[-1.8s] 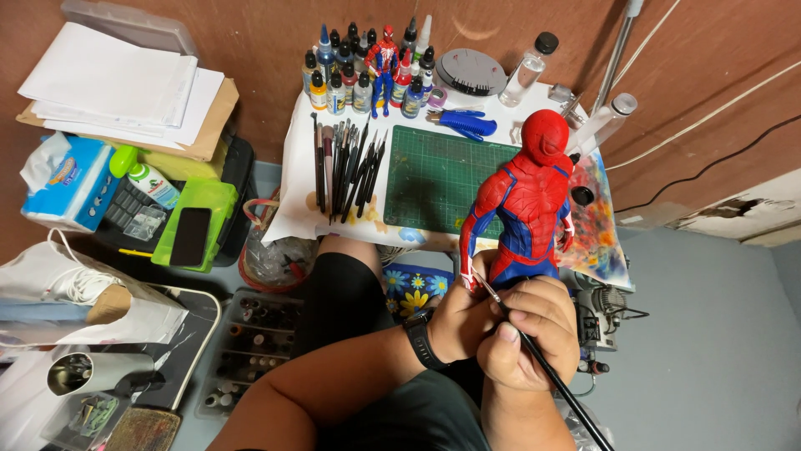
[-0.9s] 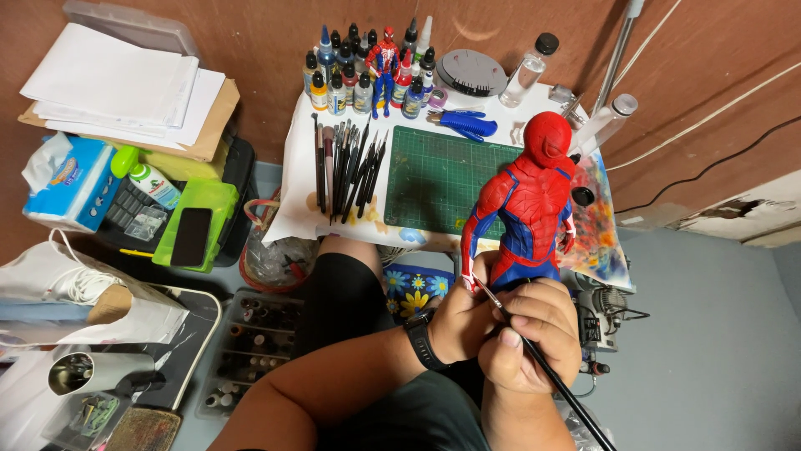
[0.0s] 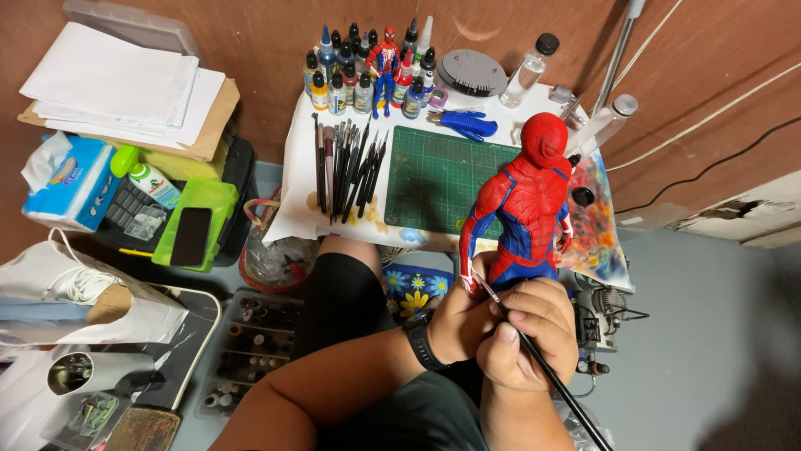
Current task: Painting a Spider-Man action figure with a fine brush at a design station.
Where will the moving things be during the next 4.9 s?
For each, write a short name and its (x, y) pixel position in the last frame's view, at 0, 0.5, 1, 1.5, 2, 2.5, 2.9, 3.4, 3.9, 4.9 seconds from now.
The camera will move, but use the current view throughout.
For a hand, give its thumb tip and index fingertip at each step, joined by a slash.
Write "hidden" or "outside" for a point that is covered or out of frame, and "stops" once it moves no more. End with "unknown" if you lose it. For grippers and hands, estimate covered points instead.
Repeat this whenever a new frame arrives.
large Spider-Man figure: (528, 229) (529, 231) (529, 229) (529, 229) (529, 228) (529, 229) (528, 228) (527, 229) (527, 229) (444, 228)
fine black paintbrush: (543, 363) (543, 359) (545, 364) (546, 360) (552, 366) (550, 366) (545, 362) (549, 366) (549, 362) (582, 182)
left hand: (511, 299)/(511, 254) (513, 297)/(512, 259) (512, 295)/(511, 256) (495, 274)/(513, 260) (519, 301)/(513, 256) (513, 298)/(514, 257) (509, 295)/(507, 252) (513, 298)/(514, 260) (514, 303)/(511, 256) (430, 272)/(442, 254)
right hand: (509, 326)/(514, 319) (514, 324)/(519, 321) (509, 324)/(516, 320) (514, 321)/(520, 317) (517, 326)/(521, 322) (512, 326)/(517, 321) (510, 319)/(515, 316) (511, 324)/(516, 319) (514, 322)/(521, 317) (562, 177)/(561, 179)

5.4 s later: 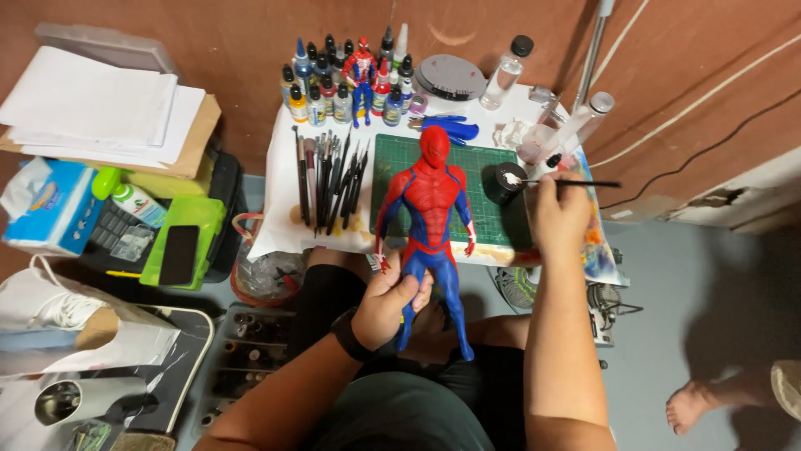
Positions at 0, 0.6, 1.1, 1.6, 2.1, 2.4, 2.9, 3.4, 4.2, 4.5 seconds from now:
large Spider-Man figure: (431, 236) (496, 229) (508, 241) (510, 245) (509, 245) (509, 245) (510, 246) (509, 247) (507, 245) (459, 228)
fine black paintbrush: (569, 183) (529, 364) (504, 367) (502, 368) (501, 369) (501, 369) (503, 369) (504, 371) (504, 371) (642, 367)
left hand: (415, 275)/(427, 259) (479, 276)/(486, 260) (491, 296)/(502, 270) (494, 301)/(505, 274) (491, 302)/(502, 269) (489, 302)/(498, 268) (492, 301)/(502, 270) (492, 303)/(501, 272) (490, 304)/(498, 268) (453, 273)/(458, 273)
right hand: (548, 180)/(550, 179) (504, 341)/(514, 333) (479, 341)/(492, 333) (474, 337)/(487, 333) (472, 334)/(483, 328) (472, 334)/(482, 329) (472, 332)/(483, 327) (473, 336)/(485, 329) (473, 334)/(484, 327) (618, 333)/(627, 332)

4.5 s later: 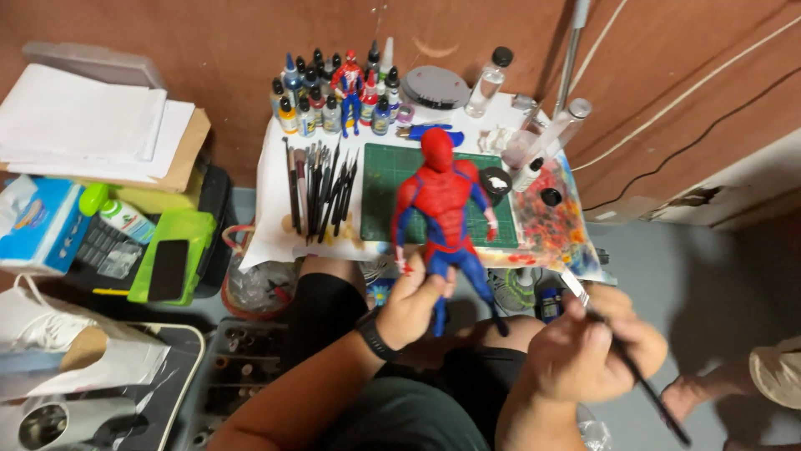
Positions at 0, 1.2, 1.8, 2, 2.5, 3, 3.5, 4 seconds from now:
large Spider-Man figure: (447, 231) (413, 244) (482, 220) (484, 219) (487, 231) stops
fine black paintbrush: (623, 355) (562, 179) (491, 354) stops
left hand: (442, 275)/(447, 275) (404, 280)/(416, 265) (468, 236)/(501, 260) (466, 237)/(486, 261) (469, 250)/(504, 268) (465, 255)/(499, 267) (462, 261)/(498, 268) (459, 266)/(492, 271)
right hand: (599, 323)/(608, 323) (536, 175)/(539, 177) (472, 340)/(482, 327) (469, 335)/(484, 327) (462, 328)/(475, 322) (457, 319)/(469, 315) stops

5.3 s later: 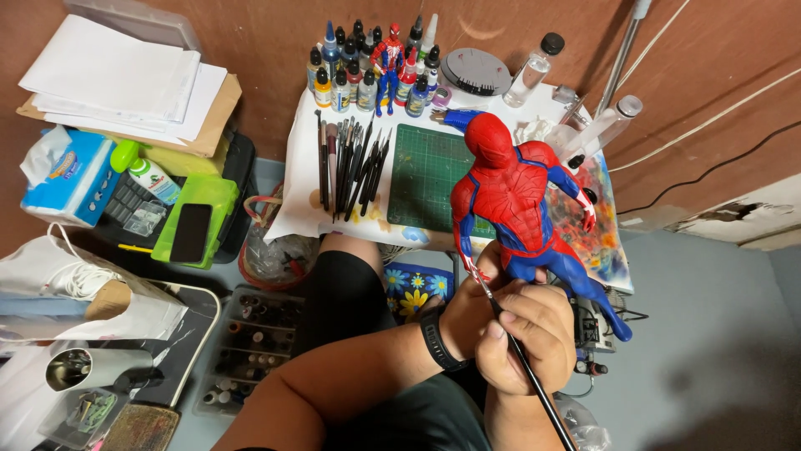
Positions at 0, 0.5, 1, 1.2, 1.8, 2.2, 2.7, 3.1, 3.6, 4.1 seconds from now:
left hand: (492, 267)/(526, 275) (493, 259)/(531, 276) (494, 264)/(530, 277) (501, 258)/(532, 275) (502, 250)/(533, 274) (494, 264)/(528, 278) (493, 261)/(529, 276) (486, 267)/(533, 276) stops

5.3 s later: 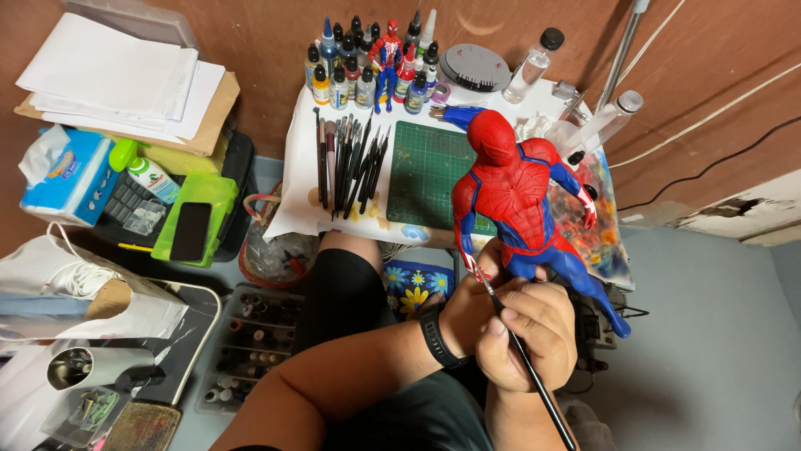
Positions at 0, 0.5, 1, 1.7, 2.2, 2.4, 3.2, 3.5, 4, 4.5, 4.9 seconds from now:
left hand: (499, 260)/(526, 273) (503, 259)/(527, 273) (506, 254)/(529, 273) (514, 278)/(541, 279) (507, 245)/(537, 270) (506, 249)/(532, 273) (504, 246)/(523, 266) (510, 254)/(533, 275) (510, 258)/(532, 272) (510, 249)/(542, 271) (510, 250)/(537, 280)

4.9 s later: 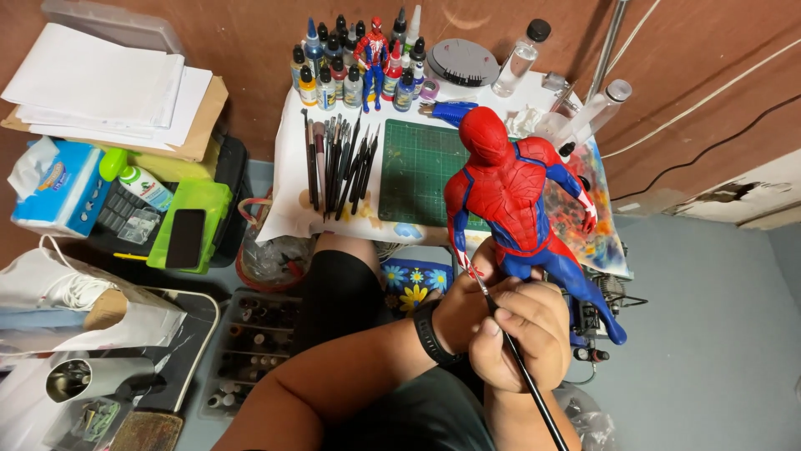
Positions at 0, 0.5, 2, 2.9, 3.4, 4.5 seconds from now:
large Spider-Man figure: (519, 232) (518, 231) (515, 227) (515, 225) (518, 219) (470, 162)
fine black paintbrush: (518, 362) (516, 359) (517, 356) (517, 354) (536, 354) (605, 347)
left hand: (500, 244)/(528, 273) (499, 249)/(519, 271) (501, 243)/(525, 261) (499, 235)/(529, 260) (515, 265)/(514, 248) (450, 193)/(461, 190)
right hand: (491, 321)/(501, 318) (488, 318)/(499, 316) (490, 316)/(500, 315) (490, 313)/(500, 312) (513, 323)/(521, 322) (599, 327)/(602, 324)

